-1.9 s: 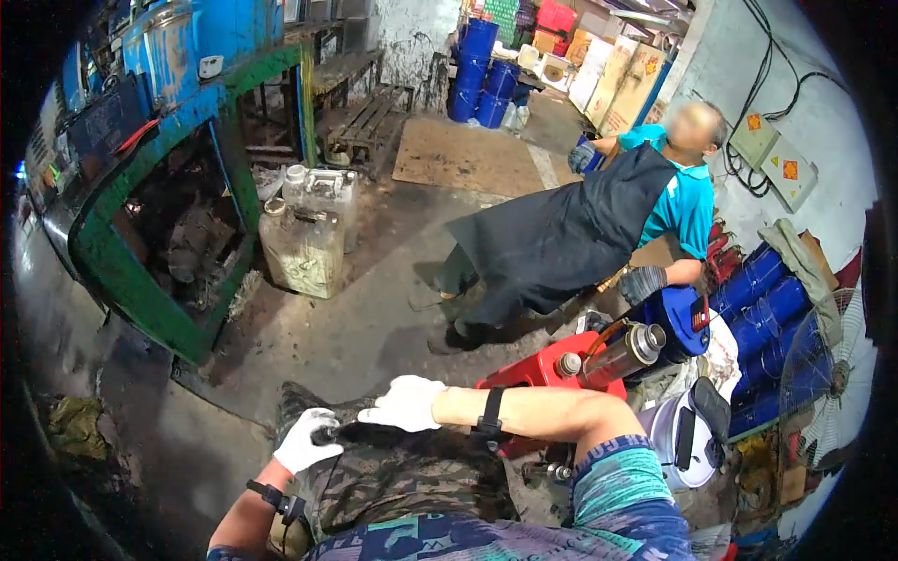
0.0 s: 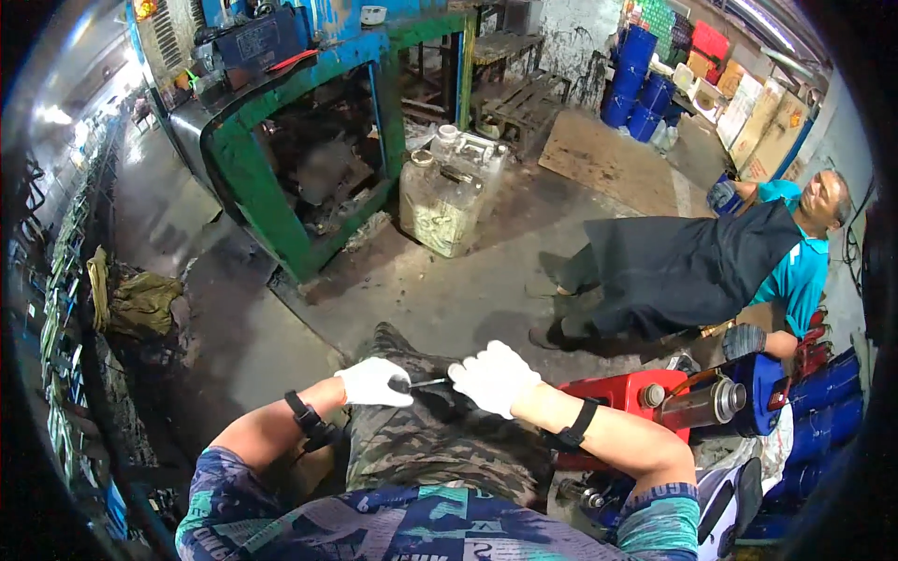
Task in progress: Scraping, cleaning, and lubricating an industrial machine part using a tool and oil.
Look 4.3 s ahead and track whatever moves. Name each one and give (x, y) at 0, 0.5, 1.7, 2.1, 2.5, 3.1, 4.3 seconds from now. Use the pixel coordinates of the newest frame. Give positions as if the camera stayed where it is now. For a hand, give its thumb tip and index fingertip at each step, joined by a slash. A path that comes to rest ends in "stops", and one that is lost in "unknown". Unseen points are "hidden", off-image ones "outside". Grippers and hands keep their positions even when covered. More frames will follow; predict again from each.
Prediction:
round black metal machine part: (400, 384) (417, 324) (417, 351) (370, 256) (369, 268) (368, 284) (401, 327)
dark metal scissors: (441, 381) (441, 358) (439, 331) (478, 351) (478, 347) (466, 337) (455, 318)
left hand: (410, 405)/(404, 390) (413, 321)/(422, 310) (428, 365)/(443, 337) (389, 265)/(385, 225) unknown
right hand: (461, 391)/(456, 383) (434, 380)/(451, 398) (453, 359)/(455, 359) (471, 363)/(472, 373) (473, 363)/(472, 369) (460, 350)/(457, 355) (465, 327)/(471, 315)

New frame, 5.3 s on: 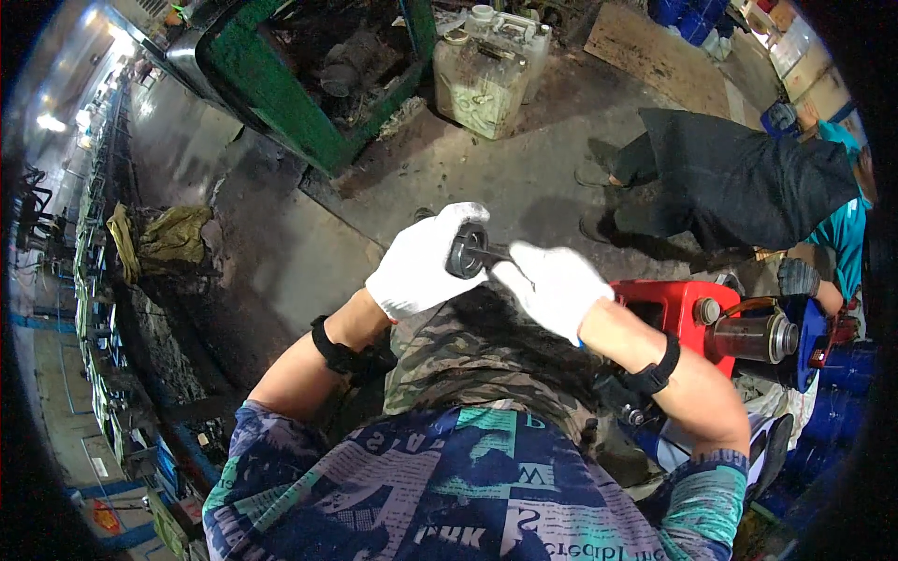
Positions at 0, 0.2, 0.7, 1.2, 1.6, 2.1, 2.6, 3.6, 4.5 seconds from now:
round black metal machine part: (467, 251) (464, 252) (466, 220) (450, 214) (452, 191) (445, 191) (452, 170) (442, 156) (440, 155)
dark metal scissors: (498, 257) (490, 245) (489, 274) (475, 216) (477, 237) (468, 193) (478, 210) (469, 152) (461, 150)
left hand: (483, 273)/(481, 217) (479, 282)/(479, 226) (481, 231)/(473, 185) (471, 240)/(458, 185) (468, 198)/(458, 153) (466, 211)/(453, 159) (465, 183)/(447, 140) (462, 178)/(449, 123) (459, 174)/(444, 122)
right hand: (499, 269)/(514, 276) (515, 250)/(519, 242) (477, 248)/(478, 280) (490, 225)/(502, 223) (465, 214)/(465, 251) (481, 201)/(495, 201) (465, 187)/(469, 221) (483, 159)/(499, 167) (477, 155)/(496, 162)

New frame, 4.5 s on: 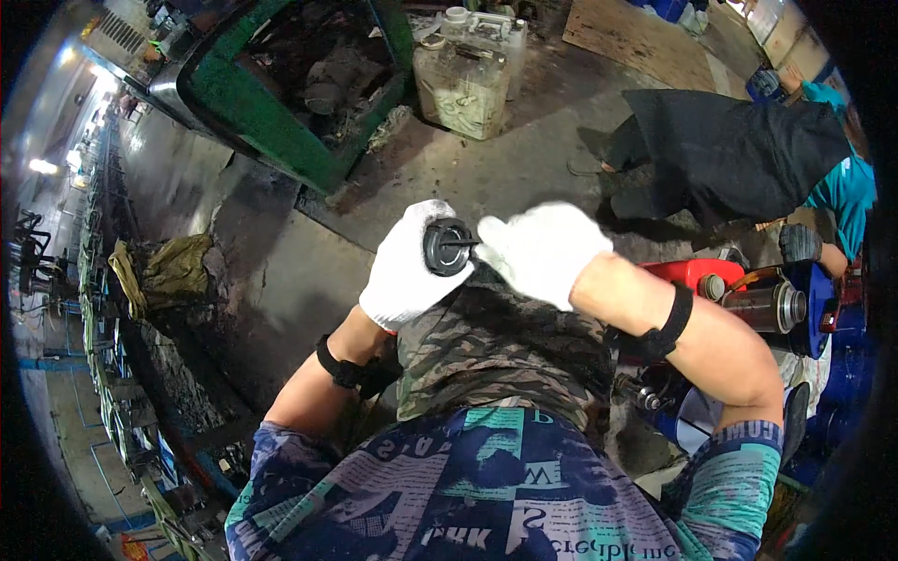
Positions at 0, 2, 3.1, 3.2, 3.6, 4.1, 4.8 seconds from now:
round black metal machine part: (448, 247) (445, 230) (432, 191) (431, 194) (437, 196) (438, 197) (427, 184)
dark metal scissors: (469, 243) (483, 279) (480, 192) (474, 213) (475, 209) (471, 205) (521, 193)
left hand: (469, 263)/(445, 210) (461, 241)/(444, 201) (451, 208)/(443, 159) (450, 208)/(440, 163) (444, 211)/(446, 168) (446, 219)/(444, 173) (456, 223)/(446, 153)
right hand: (487, 251)/(506, 247) (456, 256)/(467, 289) (489, 203)/(512, 209) (484, 226)/(508, 229) (487, 211)/(511, 216) (486, 211)/(506, 217) (518, 206)/(537, 220)

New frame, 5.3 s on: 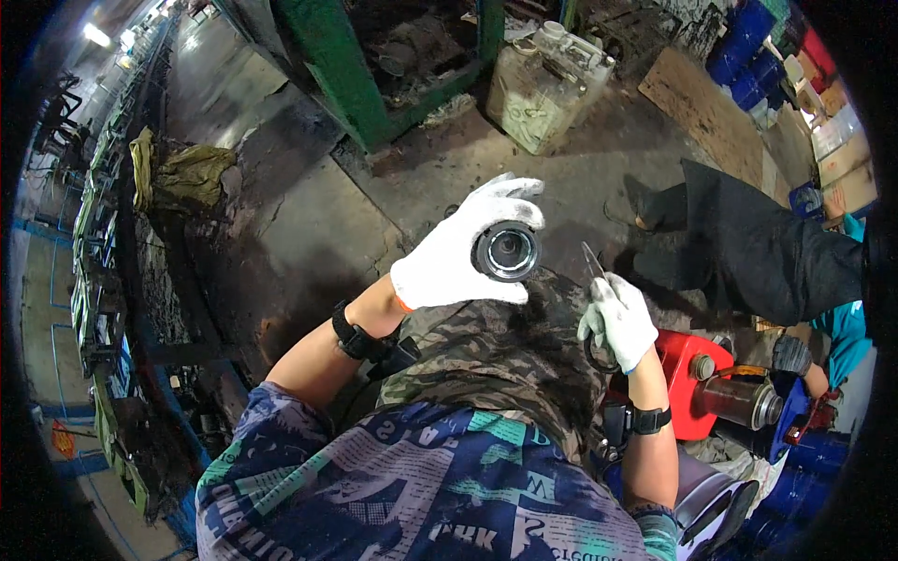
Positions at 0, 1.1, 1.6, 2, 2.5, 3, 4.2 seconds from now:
round black metal machine part: (507, 251) (506, 201) (484, 228) (476, 254) (474, 252) stops
dark metal scissors: (598, 280) (595, 340) stops
left hand: (523, 303)/(538, 226) (522, 247)/(523, 170) (501, 252)/(498, 226) (488, 276)/(488, 252) (486, 271)/(485, 249) (485, 267)/(486, 245) (485, 263)/(486, 242)
right hand: (597, 282)/(590, 299) (596, 311)/(587, 322) (596, 314)/(586, 328) (593, 309)/(580, 320) (596, 313)/(582, 323) (598, 312)/(586, 322) (601, 312)/(590, 323)

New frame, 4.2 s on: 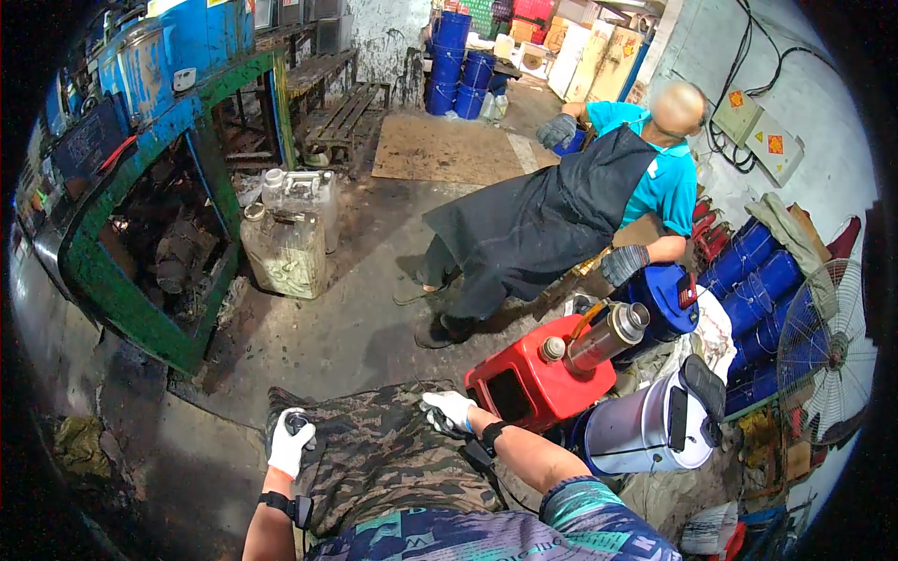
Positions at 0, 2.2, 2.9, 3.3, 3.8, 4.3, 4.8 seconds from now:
round black metal machine part: (295, 422) (305, 423) (306, 431) (303, 429) (278, 436) (243, 556) (163, 551)
dark metal scissors: (438, 417) (451, 411) (445, 408) (443, 394) (438, 392) (251, 367) (107, 408)
left hand: (311, 428)/(302, 412) (324, 428)/(312, 414) (324, 438)/(313, 424) (319, 431)/(311, 421) (283, 427)/(285, 433) (240, 538)/(248, 546) (162, 535)/(167, 543)
right hand: (423, 396)/(423, 409) (433, 396)/(433, 406) (432, 393)/(434, 403) (435, 395)/(444, 406) (426, 392)/(430, 402) (236, 370)/(241, 378) (97, 406)/(100, 412)

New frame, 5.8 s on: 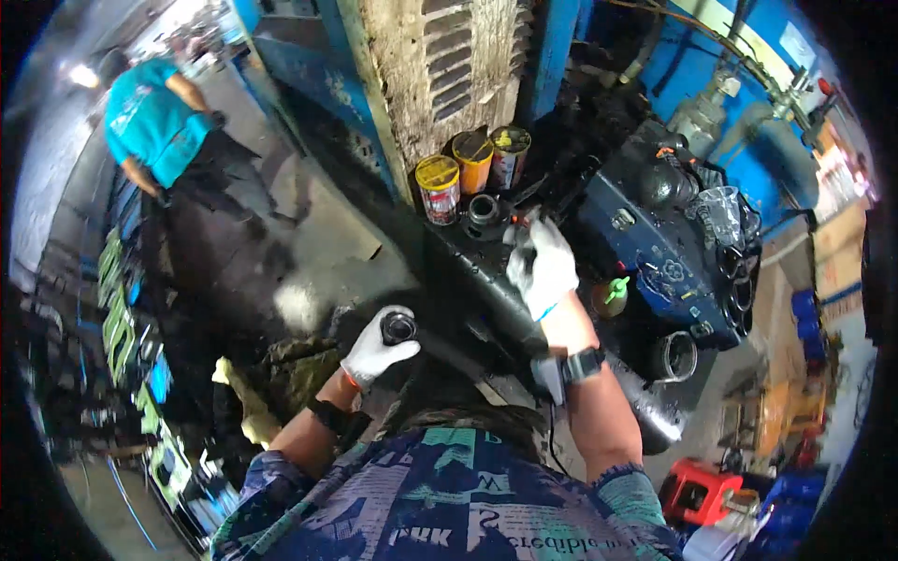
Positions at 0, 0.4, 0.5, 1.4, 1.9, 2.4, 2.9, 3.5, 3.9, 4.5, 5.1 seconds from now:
round black metal machine part: (398, 328) (398, 283) (406, 279) (523, 260) (540, 267) (535, 261) (532, 260) (534, 266) (528, 249) (495, 220) (493, 195)
dark metal scissors: (537, 213) (544, 180) stops
oil squeeze bottle with green nozzle: (608, 297) (608, 297) (608, 297) (575, 327) (549, 335) (548, 339) (541, 342) (552, 345) (549, 331) (530, 298) (610, 319)
left hand: (415, 347)/(409, 318) (406, 315)/(417, 271) (413, 311)/(426, 267) (521, 298)/(540, 244) (536, 295)/(558, 247) (530, 292)/(553, 241) (528, 287)/(551, 238) (528, 294)/(552, 249) (522, 278)/(543, 224) (502, 250)/(508, 191) (506, 216)/(492, 175)
right hand: (544, 219)/(532, 220) (573, 292)/(581, 287) (598, 309)/(617, 302) (575, 350)/(576, 319) (572, 338)/(541, 337) (569, 343)/(549, 332) (571, 340)/(549, 336) (567, 357)/(552, 347) (572, 329)/(547, 327) (554, 286)/(522, 299) (599, 337)/(617, 310)

